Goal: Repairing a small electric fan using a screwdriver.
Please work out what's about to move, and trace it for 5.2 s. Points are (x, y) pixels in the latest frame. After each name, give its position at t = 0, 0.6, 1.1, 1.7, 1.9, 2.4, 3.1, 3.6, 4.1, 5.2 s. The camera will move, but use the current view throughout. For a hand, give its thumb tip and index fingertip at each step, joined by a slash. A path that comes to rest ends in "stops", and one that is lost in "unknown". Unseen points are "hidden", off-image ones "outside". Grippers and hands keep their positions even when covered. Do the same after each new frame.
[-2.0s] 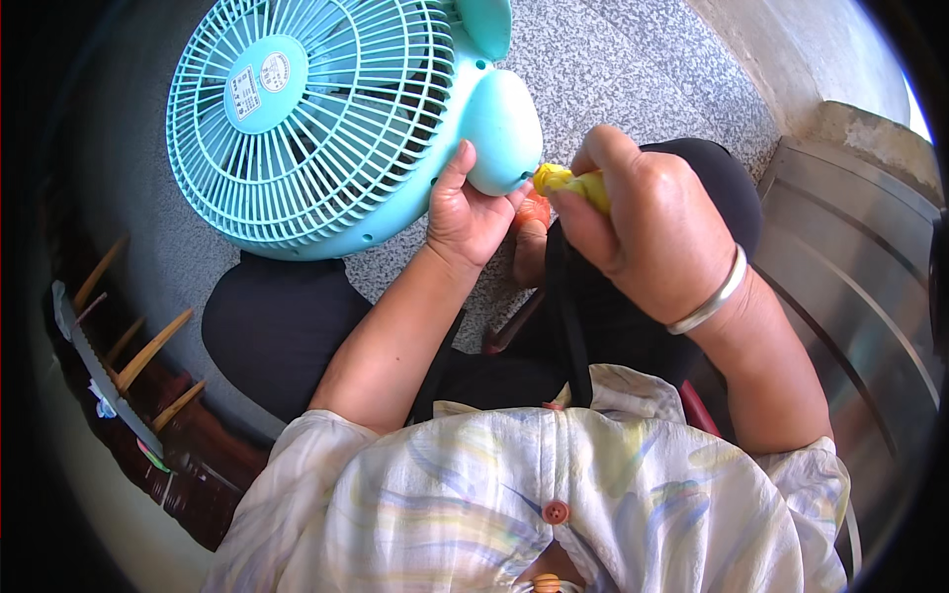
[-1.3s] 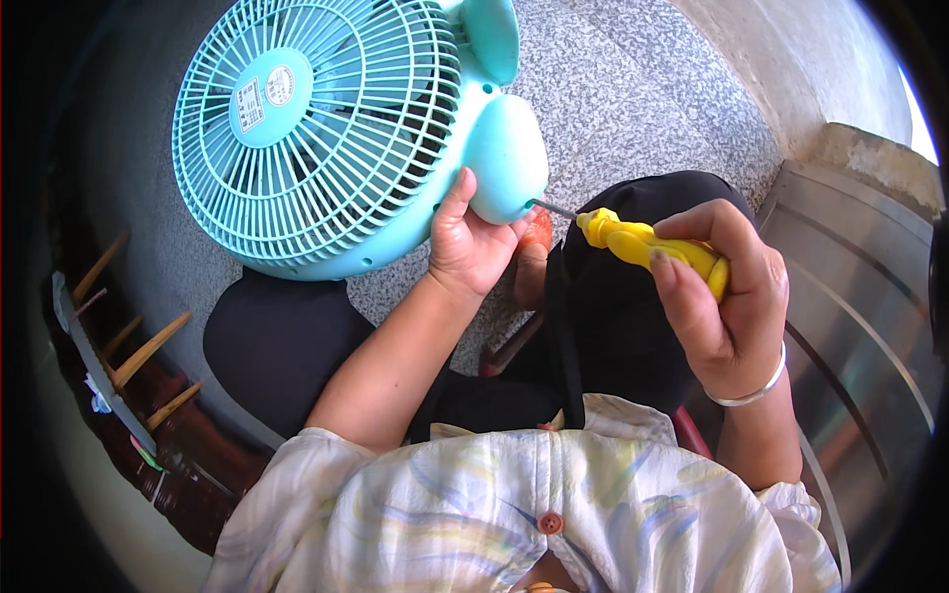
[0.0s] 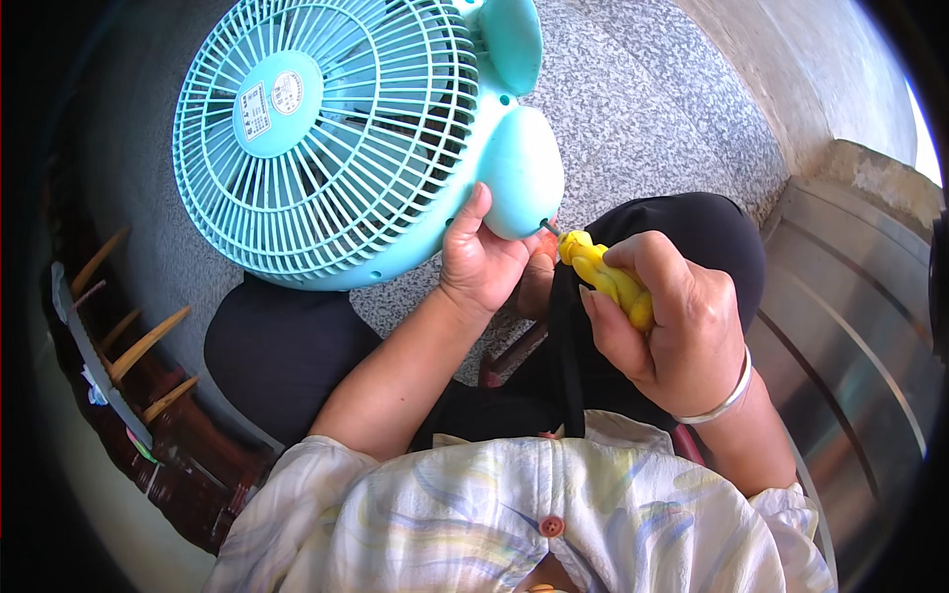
turquoise electric fan: (348, 130) (344, 130) (346, 137) (354, 130) (355, 123) (367, 133) (384, 129) stops
yellow-handled screwdriver: (599, 268) (593, 254) (584, 245) (571, 245) (568, 250) (560, 247) (585, 222) (591, 216) (582, 221) (583, 215)
left hand: (478, 183)/(507, 157) (481, 184)/(508, 160) (480, 175)/(505, 151) (484, 166)/(506, 143) (482, 163)/(509, 140) (497, 161)/(514, 139) (505, 158)/(525, 138) stops
right hand: (600, 299)/(621, 271) (577, 277)/(621, 254) (583, 266)/(593, 234) (567, 255)/(566, 233) (589, 272)/(571, 247) (589, 269)/(588, 249) (596, 233)/(589, 196) (619, 244)/(611, 212) (590, 239)/(591, 212) (609, 232)/(599, 201)

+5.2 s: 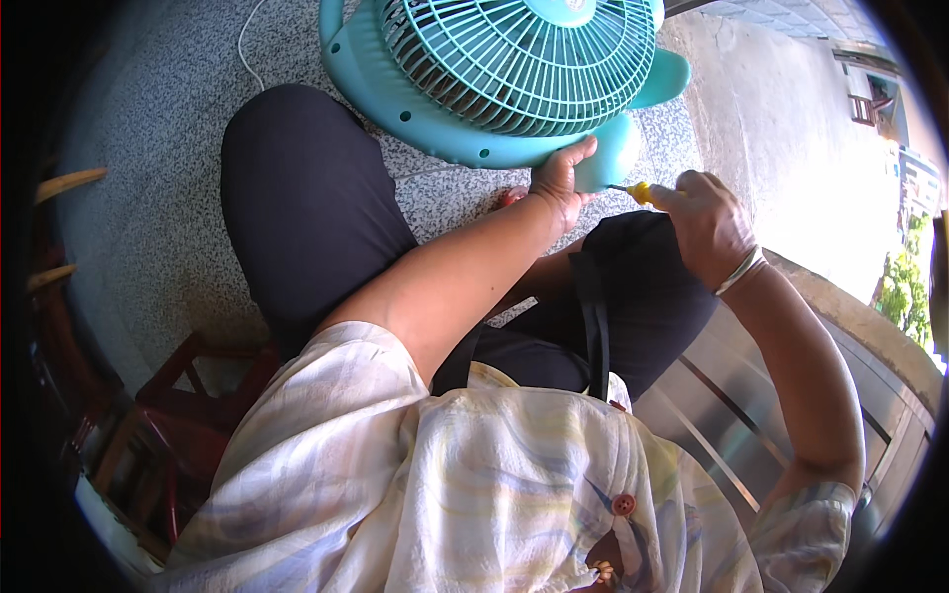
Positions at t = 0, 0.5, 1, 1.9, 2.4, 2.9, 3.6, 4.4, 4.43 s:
yellow-handled screwdriver: (649, 194) (658, 207) (652, 201) (658, 203) stops
right hand: (666, 209)/(664, 189) (670, 210)/(672, 203) (663, 218)/(664, 192) (664, 210)/(673, 186) (672, 199)/(677, 165) (676, 200)/(683, 173) (669, 210)/(675, 189) (675, 214)/(677, 203) (673, 214)/(676, 195)

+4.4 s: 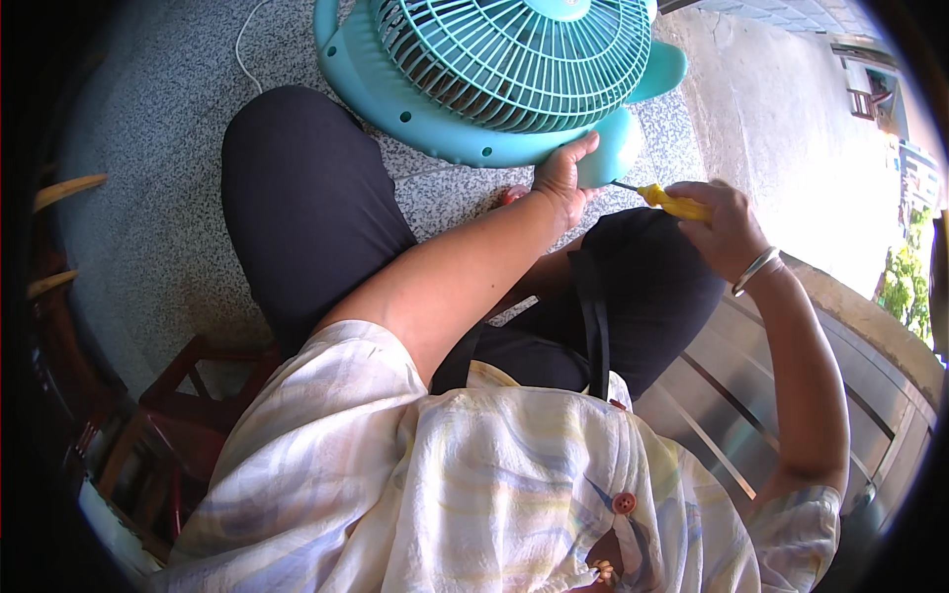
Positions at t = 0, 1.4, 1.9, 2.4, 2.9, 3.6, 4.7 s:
right hand: (678, 210)/(681, 192) (685, 184)/(689, 158) (682, 217)/(687, 199) (675, 219)/(683, 209) (675, 208)/(679, 176) (677, 207)/(688, 186) (676, 203)/(691, 198)

